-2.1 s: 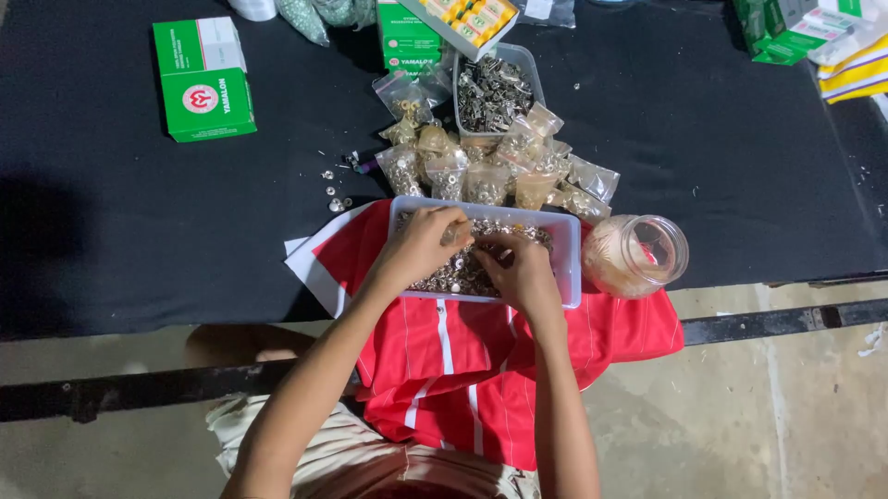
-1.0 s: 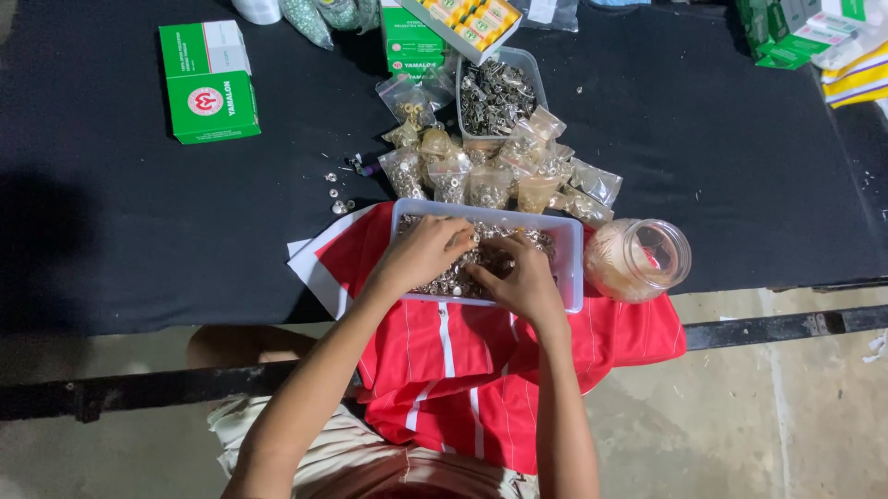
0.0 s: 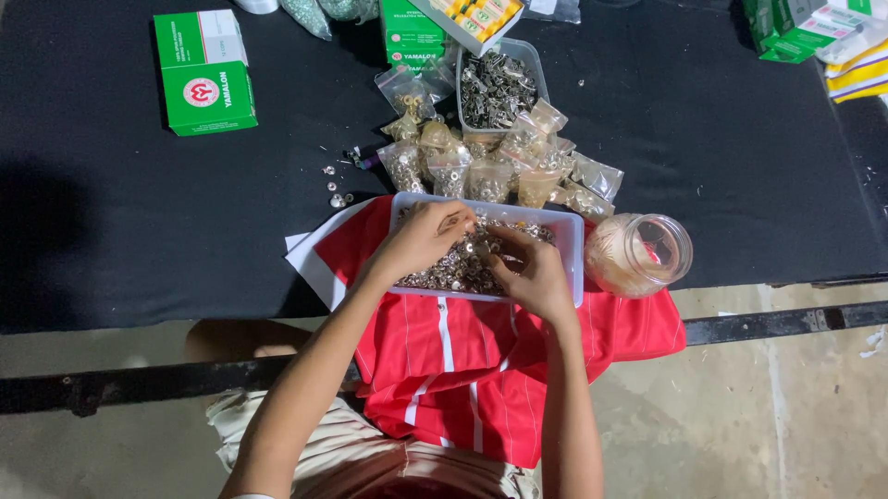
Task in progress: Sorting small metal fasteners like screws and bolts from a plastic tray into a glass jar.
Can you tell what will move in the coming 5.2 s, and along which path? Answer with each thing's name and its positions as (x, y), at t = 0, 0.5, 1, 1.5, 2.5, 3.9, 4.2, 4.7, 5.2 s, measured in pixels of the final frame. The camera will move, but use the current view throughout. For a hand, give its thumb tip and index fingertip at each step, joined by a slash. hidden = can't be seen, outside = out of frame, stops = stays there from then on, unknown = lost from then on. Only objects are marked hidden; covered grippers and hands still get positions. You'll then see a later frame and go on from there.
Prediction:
small clear zip bag of metal fasteners: (459, 222) (454, 250) (466, 252) (480, 255) (465, 249) (481, 258) (456, 222) (396, 202) (396, 203)
left hand: (468, 227)/(476, 225) (460, 287)/(466, 244) (432, 262)/(442, 254) (494, 256)/(498, 249) (494, 263)/(492, 239) (480, 286)/(494, 243) (481, 235)/(472, 225) (407, 210)/(409, 206) (406, 211)/(411, 203)
right hand: (488, 259)/(484, 227) (479, 249)/(487, 237) (495, 284)/(515, 260) (502, 266)/(511, 257) (497, 267)/(491, 251) (496, 262)/(493, 262) (551, 234)/(547, 222) (483, 249)/(489, 241) (466, 272)/(476, 295)

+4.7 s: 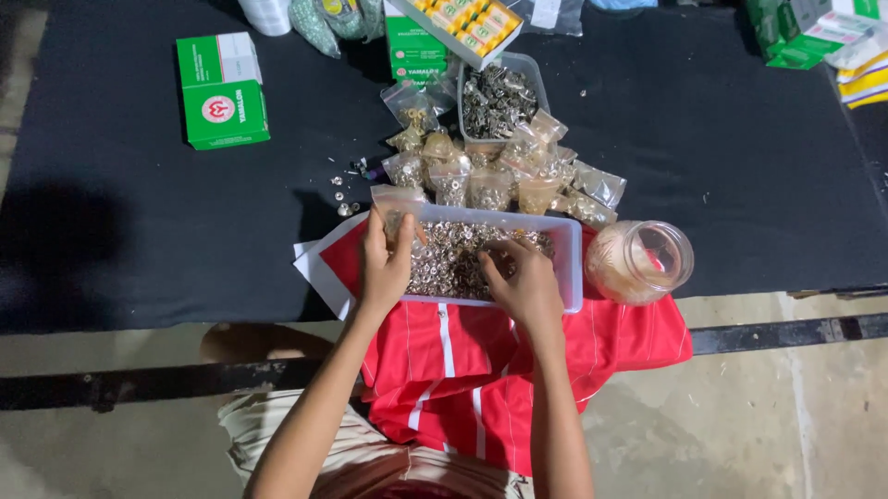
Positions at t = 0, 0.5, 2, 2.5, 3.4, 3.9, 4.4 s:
small clear zip bag of metal fasteners: (397, 211) (397, 212) (431, 226) (448, 229) (467, 216) (465, 220) (485, 235)
left hand: (407, 219)/(409, 215) (406, 220)/(411, 212) (441, 229)/(427, 241) (455, 239)/(443, 234) (471, 224)/(464, 228) (469, 228)/(462, 234) (484, 246)/(485, 249)
right hand: (481, 257)/(488, 249) (464, 279)/(475, 301) (514, 264)/(513, 249) (486, 277)/(478, 266) (483, 268)/(487, 241) (484, 263)/(482, 247) (494, 251)/(499, 227)

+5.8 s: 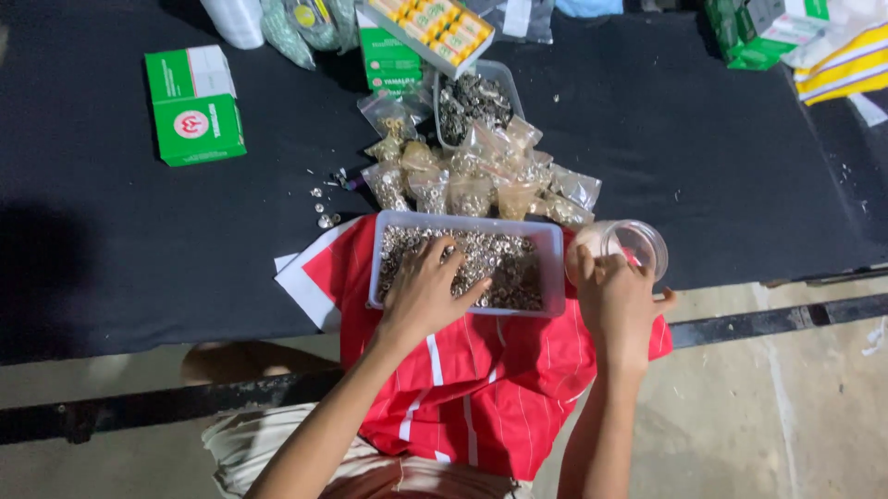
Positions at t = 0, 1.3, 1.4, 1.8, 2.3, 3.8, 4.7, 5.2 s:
small clear zip bag: hidden (459, 263) (459, 256) (444, 279) (447, 273) (453, 254) (448, 243) (447, 236)
left hand: (488, 286)/(464, 270) (455, 250)/(453, 228) (446, 240)/(440, 225) (448, 245)/(451, 243) (456, 261)/(460, 256) (478, 265)/(474, 237) (460, 256)/(448, 242) (458, 241)/(455, 220)
right hand: (577, 247)/(591, 268) (479, 255)/(486, 235) (486, 253)/(495, 237) (467, 267)/(464, 246) (462, 276)/(468, 270) (470, 271)/(469, 261) (454, 293)/(478, 252) (458, 264)/(466, 244)

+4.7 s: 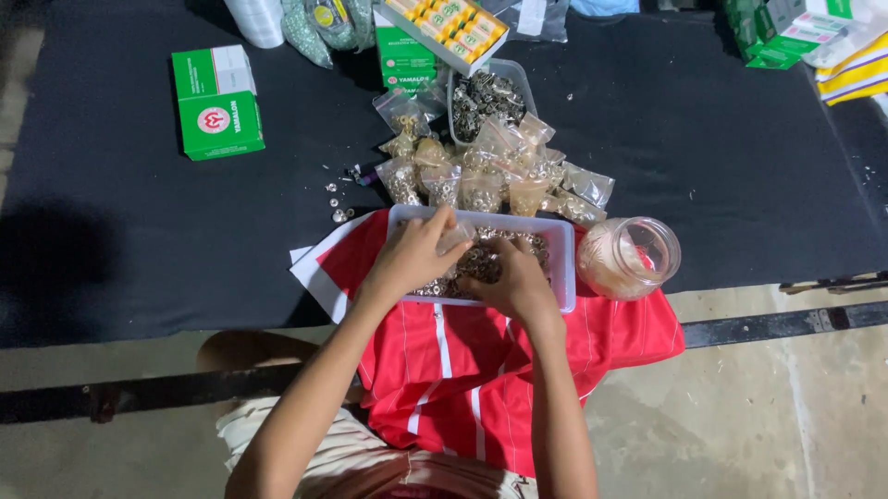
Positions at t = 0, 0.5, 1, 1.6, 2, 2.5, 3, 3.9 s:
small clear zip bag: (455, 236) (454, 228) (447, 227) (443, 227) (446, 225) (440, 229) (437, 236) (420, 212)
left hand: (467, 249)/(456, 235) (465, 234)/(463, 213) (464, 232)/(473, 206) (468, 228)/(469, 211) (466, 233)/(465, 205) (464, 235)/(462, 208) (447, 217)/(444, 218) (414, 196)/(431, 191)
right hand: (461, 286)/(485, 246) (465, 257)/(474, 237) (480, 253)/(480, 232) (460, 261)/(461, 237) (449, 268)/(450, 246) (453, 268)/(454, 247) (452, 267)/(448, 256) (425, 282)/(424, 263)

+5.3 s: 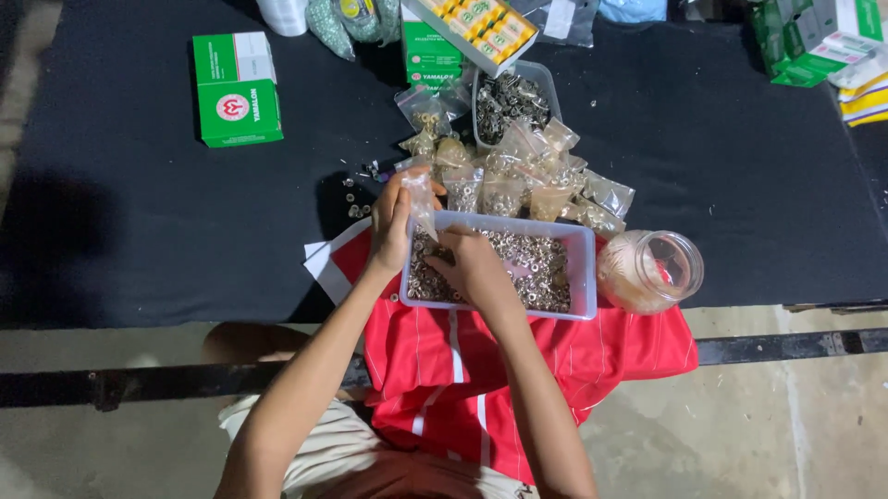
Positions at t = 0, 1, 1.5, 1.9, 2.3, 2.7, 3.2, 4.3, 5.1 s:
small clear zip bag: (420, 200) (439, 215) (439, 216) (438, 221) (440, 221) (447, 236) (445, 239) (448, 225) (450, 222)
left hand: (400, 187)/(429, 169) (448, 217)/(454, 190) (446, 213)/(456, 192) (443, 215)/(451, 190) (446, 216)/(453, 191) (471, 260)/(471, 216) (463, 266)/(464, 221) (459, 227)/(466, 204) (467, 237)/(467, 204)
right hand: (426, 264)/(431, 249) (494, 251)/(490, 240) (489, 259)/(495, 245) (472, 251)/(466, 240) (450, 246)/(449, 238) (496, 242)/(499, 233) (463, 250)/(459, 221) (453, 262)/(449, 251) (493, 226)/(487, 221)

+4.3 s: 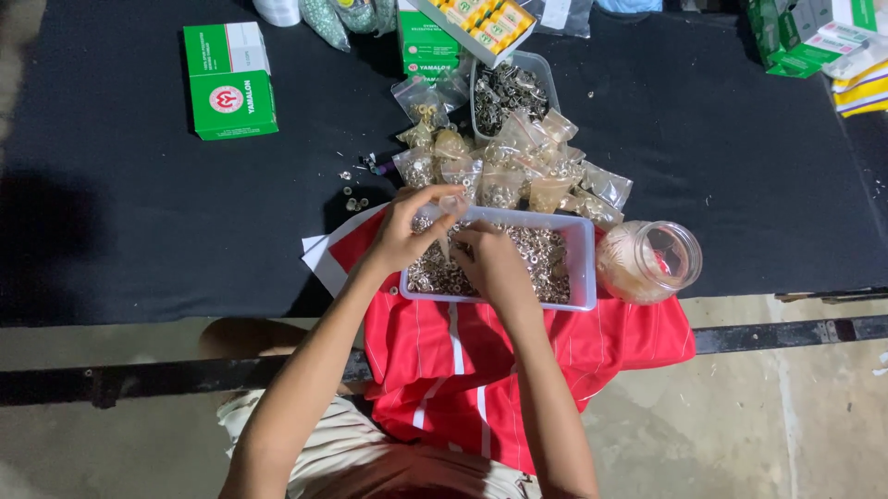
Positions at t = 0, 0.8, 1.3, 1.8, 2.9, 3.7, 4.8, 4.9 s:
small clear zip bag: (448, 215) (450, 212) (447, 214) (448, 213) (447, 229) (436, 214) stops
left hand: (459, 217)/(466, 194) (468, 228)/(467, 194) (461, 222)/(459, 190) (464, 223)/(462, 191) (468, 253)/(470, 214) (431, 188)/(455, 175) (422, 190)/(454, 175) (423, 191)/(453, 176)
right hand: (453, 253)/(449, 242) (493, 216)/(488, 211) (468, 241)/(462, 235) (457, 254)/(450, 246) (475, 238)/(461, 222) (457, 250)/(454, 233) (527, 251)/(517, 241) (536, 263)/(522, 253)

